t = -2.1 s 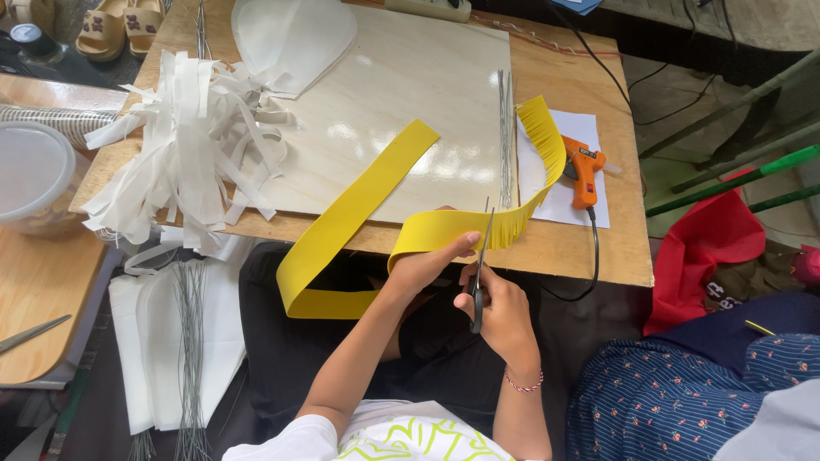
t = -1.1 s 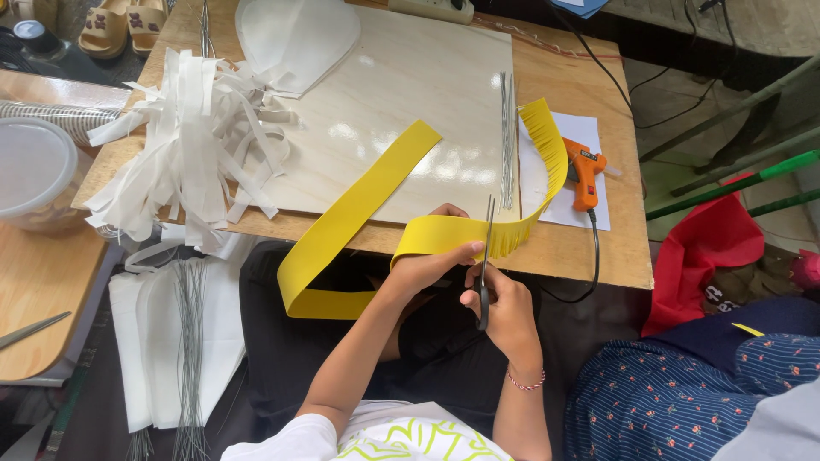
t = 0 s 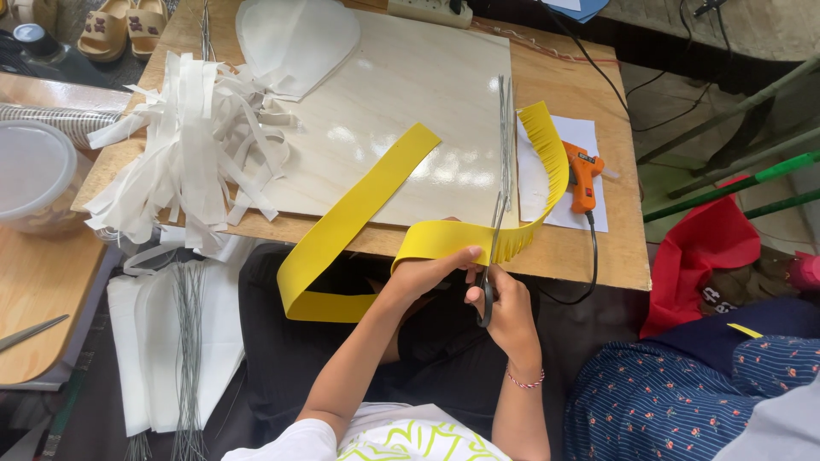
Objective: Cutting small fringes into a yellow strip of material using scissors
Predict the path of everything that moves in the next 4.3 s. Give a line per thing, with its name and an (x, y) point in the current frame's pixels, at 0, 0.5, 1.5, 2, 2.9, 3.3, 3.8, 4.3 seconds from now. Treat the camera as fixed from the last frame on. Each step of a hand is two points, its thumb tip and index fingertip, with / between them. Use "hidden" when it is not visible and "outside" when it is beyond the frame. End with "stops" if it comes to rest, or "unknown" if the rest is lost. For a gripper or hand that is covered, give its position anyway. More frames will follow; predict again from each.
yellow foam strip: (423, 239) (420, 233) (421, 231) (420, 228) (415, 196) (417, 196) (421, 204) (415, 211)
black-handled scissors: (489, 261) (480, 271) (481, 264) (481, 255) (475, 249) stops
left hand: (486, 255)/(474, 244) (479, 230)/(472, 225) (472, 238)/(464, 227) (473, 233)/(465, 226) (470, 197)/(458, 205) (472, 207)/(460, 194) (477, 212)/(462, 202) (475, 224)/(460, 213)
right hand: (466, 285)/(469, 284) (453, 302)/(459, 288) (454, 296)/(459, 286) (455, 283)/(461, 277) (452, 270)/(453, 273) (447, 273)/(453, 276) (448, 274)/(459, 272) (450, 279)/(456, 271)

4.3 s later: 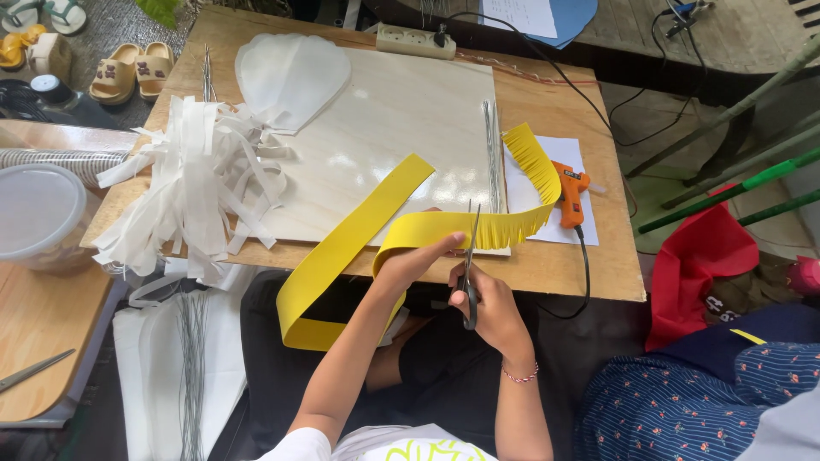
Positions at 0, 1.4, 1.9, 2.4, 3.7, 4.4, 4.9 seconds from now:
yellow foam strip: (410, 230) (407, 244) (407, 241) (408, 247) (410, 257) (401, 246) (406, 252)
black-handled scissors: (468, 266) (471, 265) (470, 272) (469, 278) (475, 271) (461, 298) (468, 288)
left hand: (466, 241)/(453, 231) (466, 259)/(458, 248) (459, 234)/(452, 239) (462, 252)/(455, 238) (468, 261)/(461, 248) (452, 249)/(445, 241) (462, 257)/(452, 243)
right hand: (445, 292)/(452, 286) (440, 293)/(457, 290) (447, 302)/(451, 286) (447, 307)/(453, 295) (446, 292)/(455, 294) (436, 335)/(450, 321) (440, 318)/(450, 305)

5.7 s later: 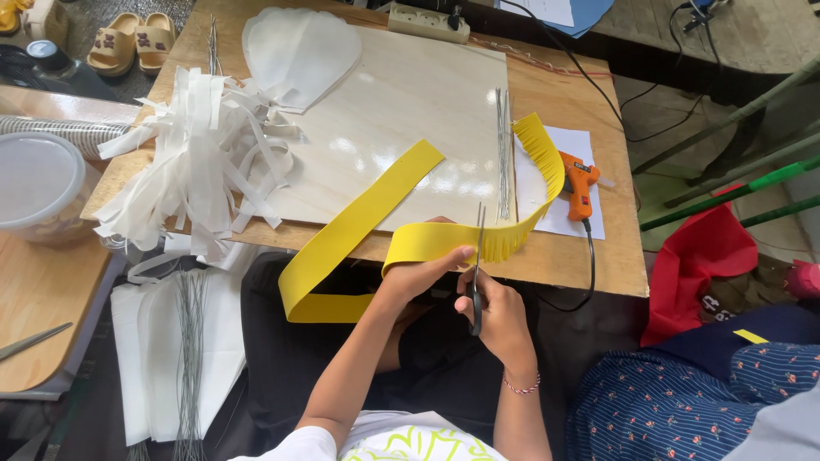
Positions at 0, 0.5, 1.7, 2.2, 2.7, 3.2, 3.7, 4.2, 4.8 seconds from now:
black-handled scissors: (477, 270) (479, 266) (474, 271) (475, 266) (480, 264) (480, 262) (465, 283) (469, 277) (474, 271)
left hand: (471, 249)/(463, 234) (475, 260)/(470, 244) (467, 239)/(459, 228) (467, 245)/(457, 230) (481, 264)/(470, 247) (479, 263)/(470, 246) (456, 242)/(448, 227) (463, 248)/(454, 233) (471, 259)/(459, 243)
right hand: (450, 301)/(459, 293) (454, 292)/(458, 290) (447, 303)/(454, 290) (449, 297)/(457, 289) (453, 293)/(459, 287) (456, 293)/(460, 285) (434, 320)/(450, 299) (439, 310)/(450, 293) (445, 305)/(454, 295)

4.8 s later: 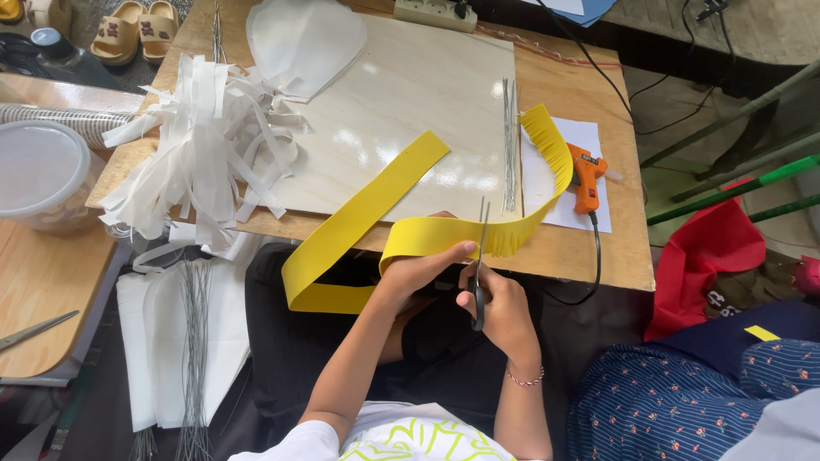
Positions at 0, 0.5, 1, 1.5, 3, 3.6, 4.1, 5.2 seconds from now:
black-handled scissors: (479, 265) (483, 263) (487, 258) (478, 273) (485, 262) (486, 261) (466, 283) (482, 269)
left hand: (477, 252)/(465, 236) (482, 257)/(473, 242) (479, 248)/(470, 257) (477, 246)/(465, 234) (485, 255)/(476, 243) (481, 254)/(473, 247) (466, 233)/(457, 229) (481, 252)/(471, 233)
right hand: (450, 299)/(458, 289) (460, 289)/(461, 287) (463, 286)/(464, 282) (454, 306)/(456, 286) (458, 287)/(463, 286) (458, 287)/(464, 285) (438, 320)/(449, 294) (453, 300)/(462, 292)

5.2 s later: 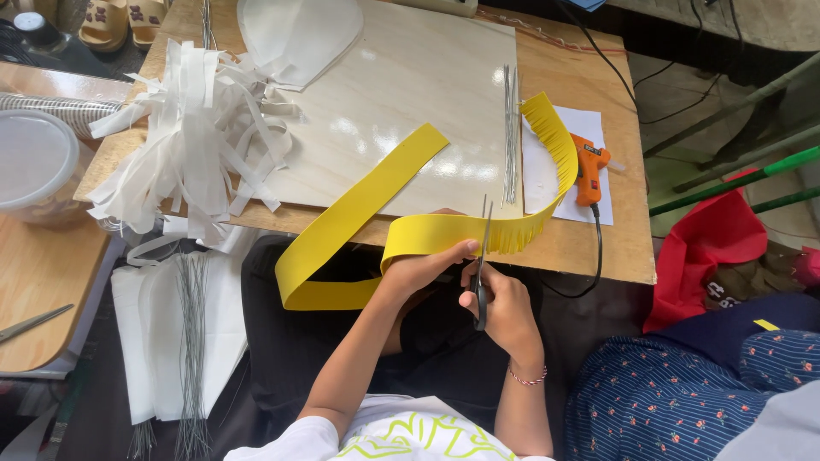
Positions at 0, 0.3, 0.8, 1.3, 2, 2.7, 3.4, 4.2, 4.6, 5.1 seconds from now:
left hand: (481, 247)/(471, 227) (480, 249)/(474, 224) (483, 256)/(479, 228) (480, 243)/(472, 255) (470, 235)/(464, 215) (480, 249)/(470, 232) (483, 259)/(476, 239) (467, 236)/(460, 221) (469, 236)/(464, 222) (475, 244)/(468, 225)

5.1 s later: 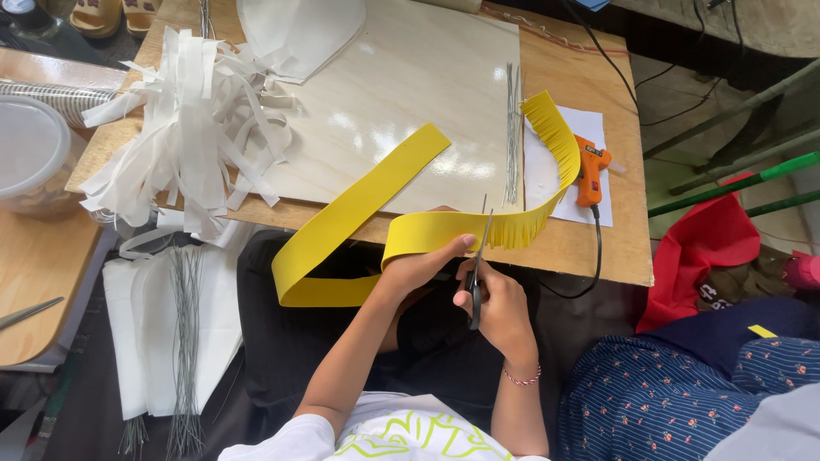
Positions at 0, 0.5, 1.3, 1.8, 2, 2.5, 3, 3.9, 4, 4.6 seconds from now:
yellow foam strip: (410, 233) (409, 235) (412, 230) (408, 221) (401, 209) (402, 215) (406, 222) stops
black-handled scissors: (478, 264) (480, 259) (486, 247) (479, 253) (478, 267) (475, 266) (477, 255) stops
left hand: (476, 244)/(469, 224) (477, 248)/(469, 230) (479, 245)/(474, 236) (478, 225)/(465, 219) (465, 215)/(453, 196) (462, 219)/(457, 208) (476, 228)/(467, 211) (476, 228)/(466, 215) stops
right hand: (446, 296)/(458, 281) (448, 292)/(464, 283) (460, 275)/(467, 274) (458, 286)/(460, 268) (458, 300)/(458, 283) (454, 300)/(453, 285) (444, 284)/(458, 272) stops

